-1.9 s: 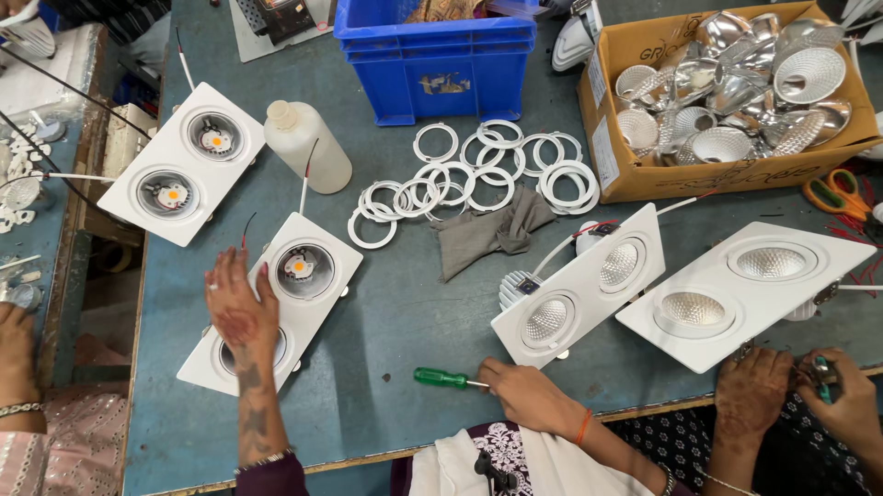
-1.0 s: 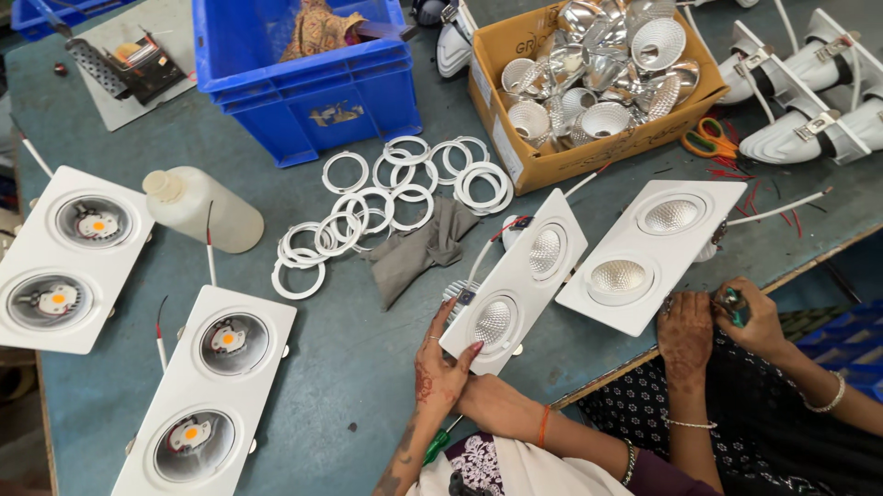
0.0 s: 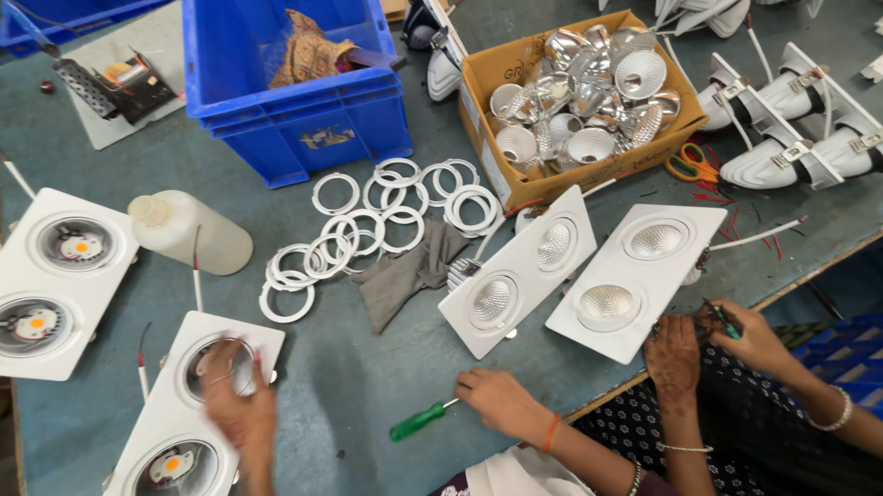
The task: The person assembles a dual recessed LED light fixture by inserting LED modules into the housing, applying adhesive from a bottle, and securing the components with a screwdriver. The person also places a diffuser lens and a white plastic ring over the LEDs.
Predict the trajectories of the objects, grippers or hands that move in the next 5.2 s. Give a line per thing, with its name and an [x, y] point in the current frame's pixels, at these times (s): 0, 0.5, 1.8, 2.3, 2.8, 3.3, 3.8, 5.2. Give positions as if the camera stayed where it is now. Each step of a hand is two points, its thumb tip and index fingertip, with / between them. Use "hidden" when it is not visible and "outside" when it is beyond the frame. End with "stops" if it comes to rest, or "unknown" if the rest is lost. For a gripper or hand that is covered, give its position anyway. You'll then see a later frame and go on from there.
white dual LED fixture with exposed yellow LEDs: [197, 419] [195, 449] [292, 480] [293, 482] [296, 480] [295, 479] [294, 478] [301, 466]
green-handled screwdriver: [436, 411] [441, 389] [428, 400] stops
left hand: [261, 354]/[237, 339] [192, 385]/[163, 400] [320, 412]/[298, 417] [320, 414]/[299, 419] [320, 411]/[301, 416] [319, 411]/[300, 418] [319, 411]/[304, 412] [317, 400]/[304, 406]
right hand: [483, 409]/[464, 399] [475, 397]/[468, 392] outside/[322, 431] outside/[324, 427] outside/[321, 441] outside/[328, 453] outside/[331, 456] outside/[339, 450]

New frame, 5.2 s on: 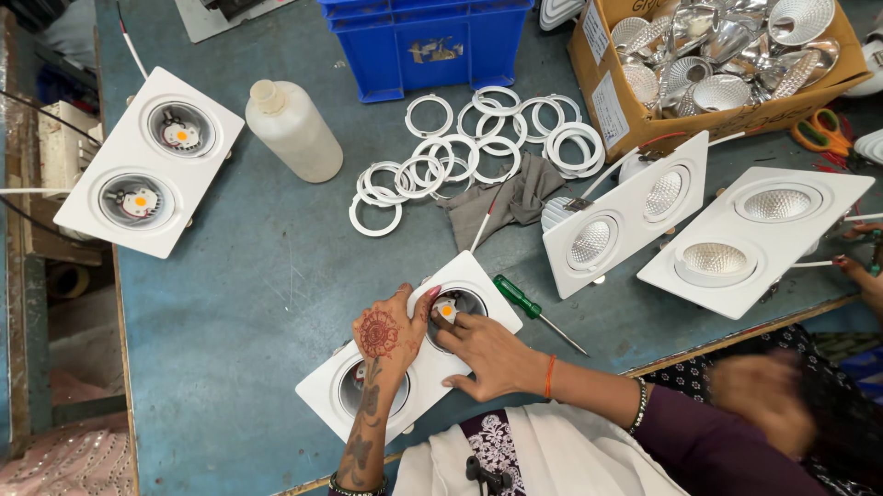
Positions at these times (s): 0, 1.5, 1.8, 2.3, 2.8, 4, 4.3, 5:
white dual LED fixture with exposed yellow LEDs: [411, 350] [412, 352] [411, 354] [411, 353] [413, 351] [409, 323] [427, 319] [427, 319]
grey cloth: [501, 201] [518, 196] [508, 202] [506, 203] [536, 224] [532, 270] [521, 352] [542, 343]
left hand: [432, 292]/[413, 298] [431, 290]/[406, 299] [431, 293]/[407, 308] [432, 289]/[404, 304] [431, 288]/[407, 295] [454, 282]/[445, 254] [496, 360]/[492, 339] [433, 273]/[436, 270]
right hand: [449, 388]/[446, 343] [502, 224]/[500, 209] [505, 210]/[508, 204] [504, 188]/[502, 174] [516, 240]/[528, 212] [541, 316]/[534, 319] [533, 395]/[531, 374] [573, 288]/[553, 307]

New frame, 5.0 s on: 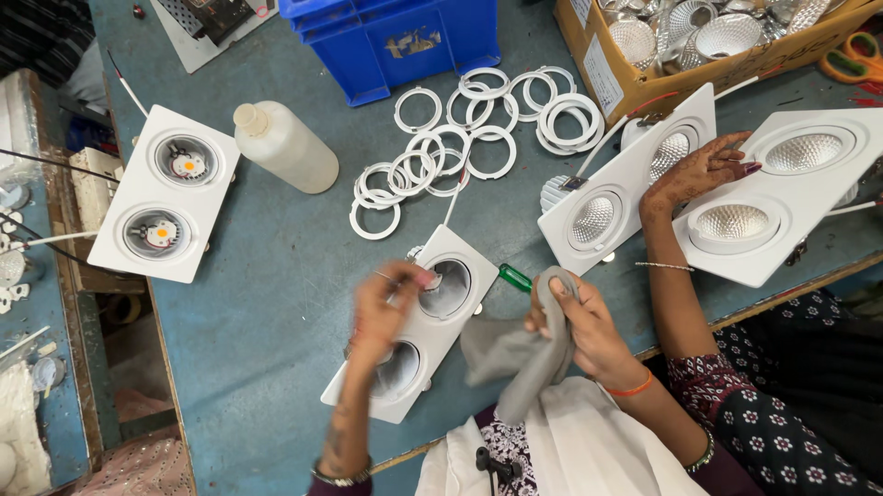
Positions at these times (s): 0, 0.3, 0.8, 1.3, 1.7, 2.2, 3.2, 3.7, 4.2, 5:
grey cloth: [527, 344] [527, 349] [545, 330] [554, 319] [547, 322] [530, 330] [532, 343] [531, 345] [532, 345] [533, 337]
translucent white plastic bottle: [286, 147] [286, 147] [296, 146] [310, 167] [292, 208] [341, 347] hidden hidden hidden [378, 330]
left hand: [420, 280]/[422, 278] [326, 191]/[271, 184] [330, 158]/[242, 161] [343, 170]/[268, 161] [321, 212]/[256, 194] [369, 405]/[329, 314] unknown
right hand: [559, 282]/[542, 303] [517, 324]/[525, 314] [529, 296]/[534, 274] [548, 282]/[548, 259] [542, 286]/[535, 261] [527, 296]/[510, 280] [519, 309]/[499, 291] [521, 313]/[501, 300] [524, 312]/[505, 303] [543, 295]/[526, 283]

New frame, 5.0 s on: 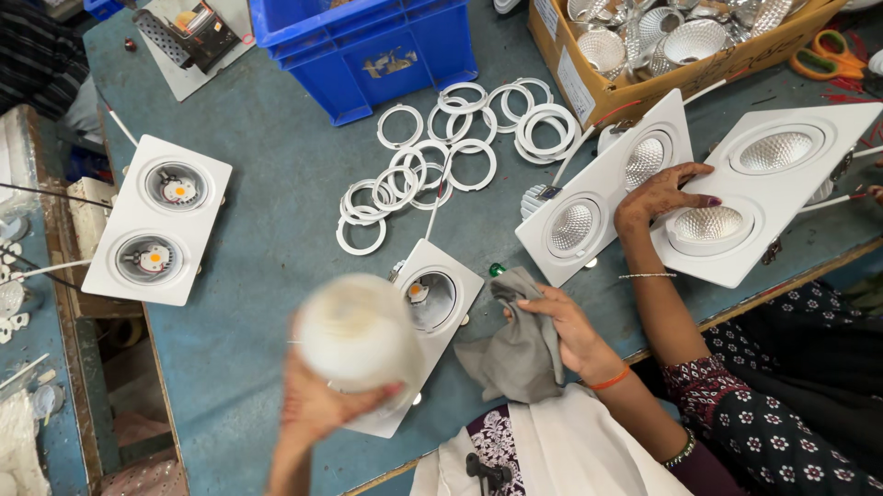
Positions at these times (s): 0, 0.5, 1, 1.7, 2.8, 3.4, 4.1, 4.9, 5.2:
white dual LED fixture with exposed yellow LEDs: [407, 338] [407, 338] [407, 338] [387, 345] stops
grey cloth: [515, 344] [507, 342] [500, 320] [491, 318] [495, 316] [475, 350] [454, 325] [454, 320] [474, 334]
translucent white plastic bottle: [359, 344] [272, 255] [261, 274] [269, 272] stops
left hand: [396, 389]/[340, 307] [312, 262]/[223, 250] [287, 293]/[212, 282] [379, 303]/[372, 320] [321, 374]/[309, 346] [351, 407]/[338, 373] [357, 414]/[339, 374] stops
right hand: [522, 302]/[506, 291] [483, 323]/[484, 304] [405, 355]/[417, 309] [401, 363]/[420, 312] [408, 357]/[417, 310] [396, 445]/[393, 385] [424, 420]/[398, 366] [431, 412]/[406, 362] [409, 433]/[401, 380]

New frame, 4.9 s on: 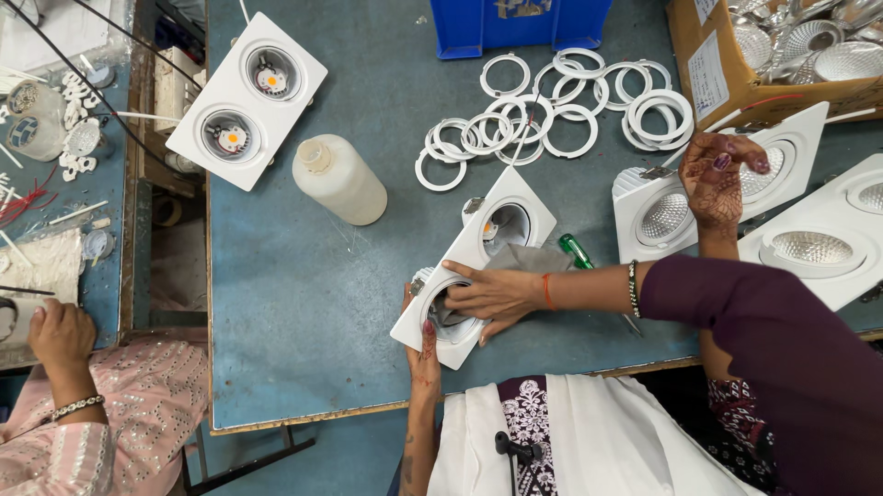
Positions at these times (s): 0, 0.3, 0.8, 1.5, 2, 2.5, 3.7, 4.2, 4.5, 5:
white dual LED fixture with exposed yellow LEDs: [475, 269] [474, 267] [479, 263] [484, 261] [482, 263] [486, 259] [506, 283] [501, 278] [498, 276] [493, 272]
grey cloth: [513, 273] [531, 291] [540, 312] [538, 320] [561, 281] [559, 195] [580, 196] stops
left hand: [428, 321]/[408, 288] [427, 319]/[409, 288] [434, 315]/[413, 284] [436, 316]/[418, 285] [367, 308]/[362, 289] [474, 233]/[463, 213] [497, 236]/[486, 233] unknown
right hand: [484, 346]/[469, 293] [460, 358]/[462, 308] [452, 362]/[464, 313] [458, 355]/[459, 318] [539, 272]/[553, 251] [563, 205]/[564, 179] outside outside outside outside

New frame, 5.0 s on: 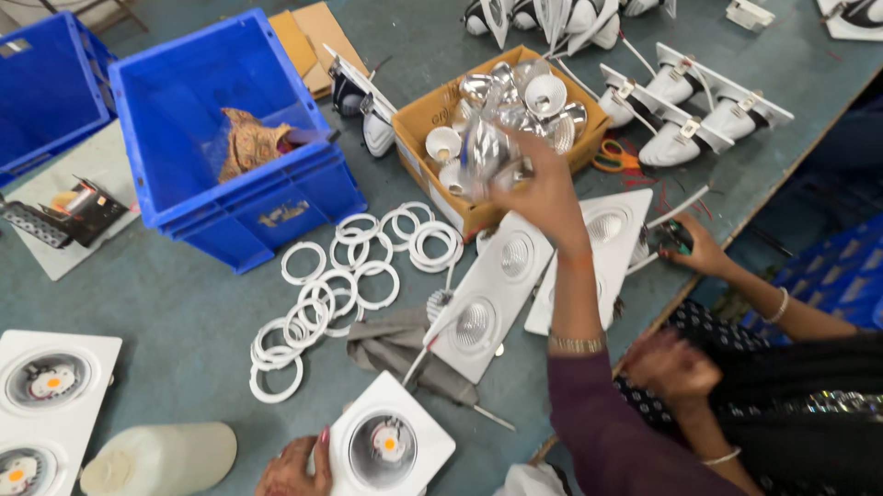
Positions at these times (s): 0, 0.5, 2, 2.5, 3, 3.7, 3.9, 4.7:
white dual LED fixture with exposed yellow LEDs: [352, 482] outside outside outside outside outside outside outside
silver faceted reflector cup: [486, 149] [510, 422] [537, 376] [527, 392] [418, 484] [366, 491] [370, 487] [374, 488]
silver faceted reflector cup: [480, 174] [499, 407] [495, 397] stops
left hand: [322, 436]/[316, 438] [327, 446]/[312, 449] [334, 453]/[333, 469] [347, 442]/[337, 453] [336, 451]/[329, 465] [341, 462]/[333, 464] stops
right hand: [485, 197]/[488, 135] [518, 441]/[494, 400] [530, 403]/[546, 390] [519, 415]/[535, 372] outside/[411, 447] outside/[360, 474] outside/[369, 474] outside/[370, 465]

